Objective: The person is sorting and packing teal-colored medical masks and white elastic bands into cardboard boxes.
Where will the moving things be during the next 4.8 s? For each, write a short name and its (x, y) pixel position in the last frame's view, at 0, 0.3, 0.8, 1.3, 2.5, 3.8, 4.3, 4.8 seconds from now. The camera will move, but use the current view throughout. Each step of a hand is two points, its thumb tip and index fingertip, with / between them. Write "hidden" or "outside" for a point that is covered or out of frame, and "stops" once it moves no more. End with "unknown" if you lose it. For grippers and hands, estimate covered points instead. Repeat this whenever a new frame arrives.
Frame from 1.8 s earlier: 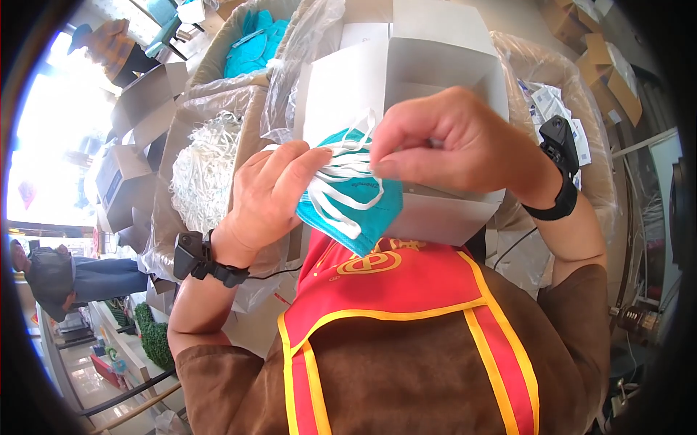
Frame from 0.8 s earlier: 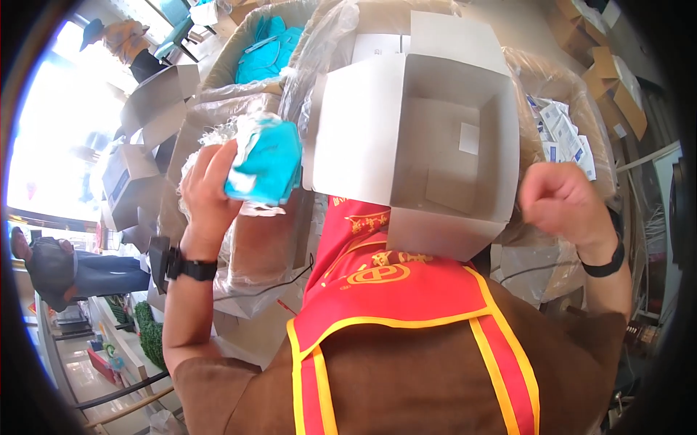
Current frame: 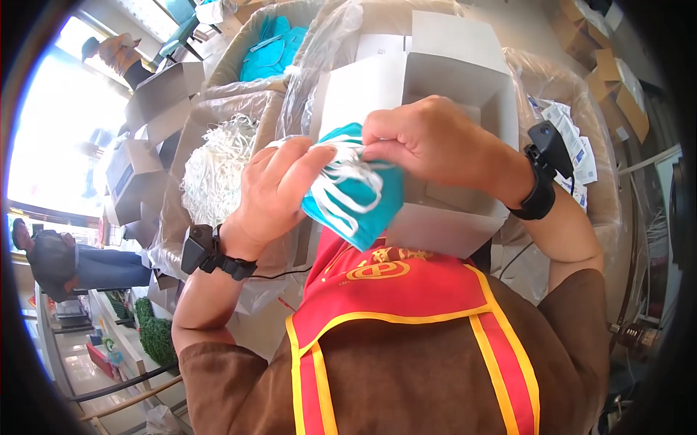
stack of teal masks: (355, 189) (344, 176) (331, 179) (259, 80) (248, 47) (354, 190) (250, 175) (241, 98)
bundle of white elastic straps: (346, 176) (347, 162) (323, 156) (282, 191) (309, 163) hidden hidden (275, 194)
left hand: (327, 180)/(328, 147) (329, 177)/(328, 142) (311, 181)/(309, 147) (276, 119)/(262, 85) (230, 46)/(246, 29) (317, 206)/(318, 168) (229, 180)/(221, 157) (221, 104)/(242, 72)
right hand: (372, 159)/(362, 135) (372, 189)/(365, 171) (358, 181)/(348, 161) (397, 105)/(383, 127) (361, 199)/(340, 173) (426, 154)/(435, 188) (519, 214)/(524, 241) (426, 114)/(426, 148)

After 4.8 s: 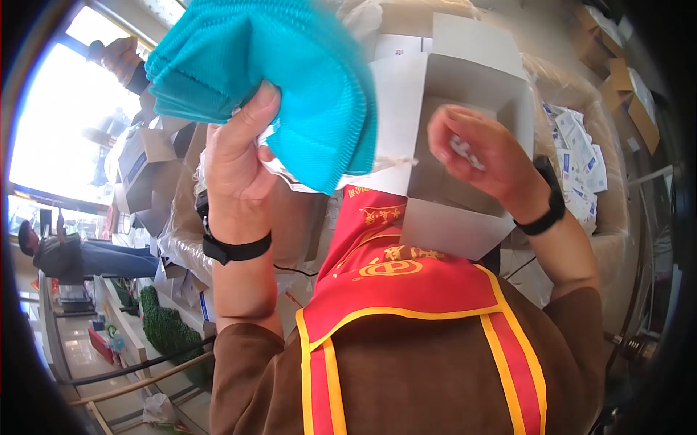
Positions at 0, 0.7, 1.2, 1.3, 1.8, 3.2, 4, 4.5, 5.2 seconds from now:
stack of teal masks: (272, 82) (330, 34) (292, 28) (310, 27) (251, 32) (380, 240) (234, 80) (226, 88) (335, 206)
bundle of white elastic straps: (300, 179) (357, 163) (341, 166) (344, 171) (335, 161) (384, 199) (313, 137) (322, 162) (336, 173)
left hand: (253, 86)/(273, 57) (301, 23)/(331, 18) (287, 17)/(321, 12) (301, 10)/(332, 6) (251, 20)/(287, 10) (343, 215)/(353, 190) (230, 109)/(243, 83) (231, 117)/(255, 83) (304, 195)/(317, 170)
right hand: (451, 112)/(448, 145) (382, 141)/(369, 197) (354, 192)/(351, 224) (351, 204)/(348, 234) (367, 217)/(367, 243) (426, 195)/(437, 212) (402, 142)/(389, 155) (360, 225)/(373, 239) (450, 221)/(463, 246)

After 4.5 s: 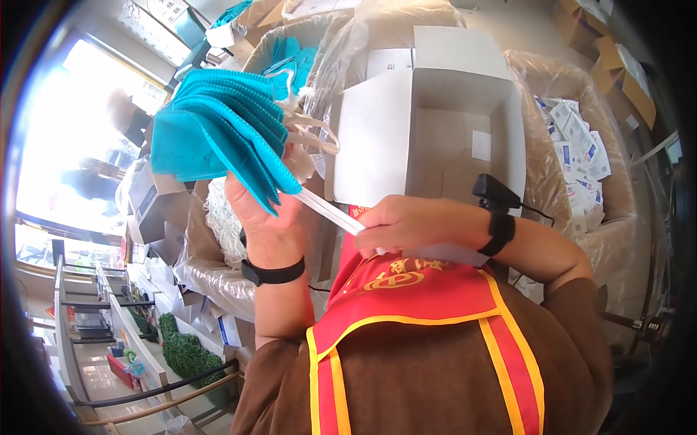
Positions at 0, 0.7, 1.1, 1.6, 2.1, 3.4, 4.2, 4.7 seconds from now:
stack of teal masks: (221, 130) (335, 228) (249, 198) (313, 213) (371, 241) (295, 194) (406, 188) (399, 190)
bundle of white elastic straps: (316, 190) (331, 199) (199, 191) (296, 169) (354, 197) (296, 139) (390, 136) (342, 136)
left hand: (229, 156)/(247, 123) (306, 221)/(315, 197) (236, 199)/(236, 188) (296, 215)/(297, 197) (353, 229)/(349, 207) (276, 226)/(283, 212) (398, 145)/(408, 119) (333, 109)/(365, 90)
right hand: (358, 245)/(373, 256) (441, 233)/(458, 255) (519, 197)/(511, 216) (530, 220)/(525, 240) (546, 210)/(537, 215) (559, 272)/(553, 273) (556, 278)/(551, 282) (457, 187)/(439, 149)

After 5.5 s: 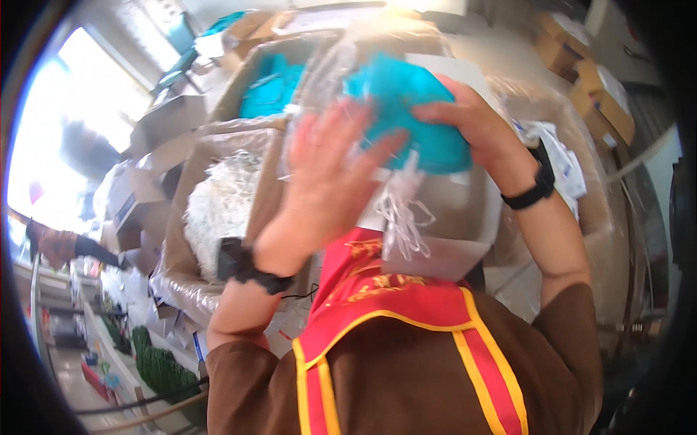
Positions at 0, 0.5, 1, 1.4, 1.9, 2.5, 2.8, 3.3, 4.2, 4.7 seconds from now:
stack of teal masks: (405, 111) (391, 158) (400, 181) (395, 218) (406, 263) (381, 296) (315, 254) (342, 141) (311, 250) (342, 131)
bundle of white elastic straps: (401, 209) (378, 216) (399, 223) (405, 244) (449, 294) (495, 339) (526, 317) (408, 175) (554, 272) (401, 174)
left hand: (371, 184)/(393, 132) (365, 184)/(374, 160) (375, 211)/(376, 194) (372, 241)/(371, 212) (391, 288)/(402, 265) (346, 337)/(341, 323) (296, 304)/(286, 290) (334, 183)/(327, 165) (292, 287)/(288, 271) (330, 179)/(322, 156)
right hand: (422, 111)/(404, 86) (443, 190)/(408, 180) (428, 209)/(415, 201) (439, 249)/(438, 241) (446, 308)/(451, 311) (511, 377)/(519, 354) (545, 327)/(543, 315) (399, 163)/(384, 163) (546, 293)/(545, 285) (396, 157)/(379, 158)

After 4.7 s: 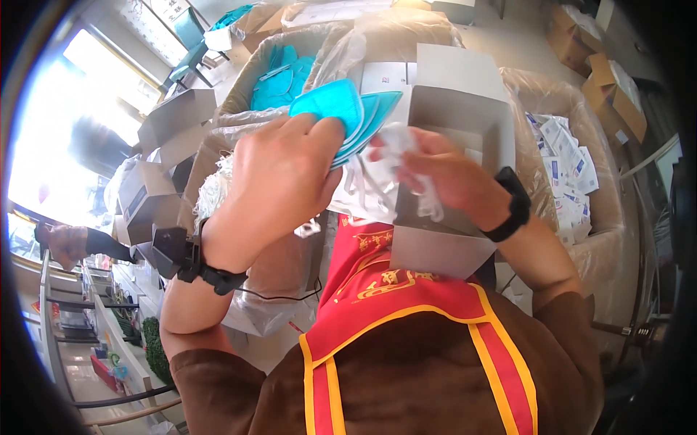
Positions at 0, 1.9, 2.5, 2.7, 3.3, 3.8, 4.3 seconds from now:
stack of teal masks: (342, 120) (413, 141) (376, 157) (368, 159) (400, 282) (302, 260) (355, 137)
bundle of white elastic straps: (405, 163) (397, 225) (421, 209) (409, 235) (465, 326) (573, 297) (439, 169)
left hand: (331, 169)/(322, 146) (380, 193)/(383, 159) (350, 173)/(364, 147) (336, 175)/(352, 150) (376, 298)/(376, 284) (270, 279)/(254, 262) (331, 157)/(337, 148)
right hand: (399, 145)/(382, 146) (443, 144)/(417, 124) (442, 169)/(408, 184) (409, 249)/(396, 235) (469, 362)/(464, 352) (588, 301)/(571, 281) (440, 154)/(418, 141)

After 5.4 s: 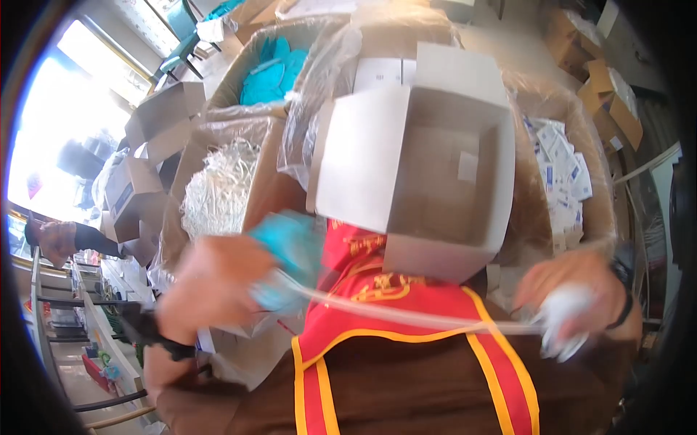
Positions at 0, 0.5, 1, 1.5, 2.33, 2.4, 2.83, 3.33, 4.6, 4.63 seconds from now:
stack of teal masks: (285, 259) (353, 158) (385, 248) (243, 82) hidden hidden hidden hidden hidden hidden
bundle of white elastic straps: (566, 318) (412, 196) (431, 285) (492, 228) (336, 207) (269, 194) hidden hidden hidden hidden
open white cardboard box: (441, 169) (441, 169) (441, 169) (441, 169) (441, 169) (441, 169) (441, 169) (445, 164) (380, 172) (382, 172)
left hand: (257, 293)/(257, 283) (327, 184)/(332, 176) (364, 273)/(360, 253) (245, 76)/(234, 75) (317, 213)/(317, 183) (259, 203)/(244, 177) (230, 238)/(216, 223) (374, 244)/(375, 238) (306, 331)/(300, 327) (305, 330)/(299, 326)
right hand: (557, 328)/(544, 305) (404, 190)/(384, 180) (429, 303)/(413, 289) (486, 224)/(479, 211) (398, 254)/(373, 223) (409, 256)/(386, 231) (469, 241)/(464, 216) (516, 205)/(509, 191) (472, 162)/(467, 148) (475, 162)/(472, 148)

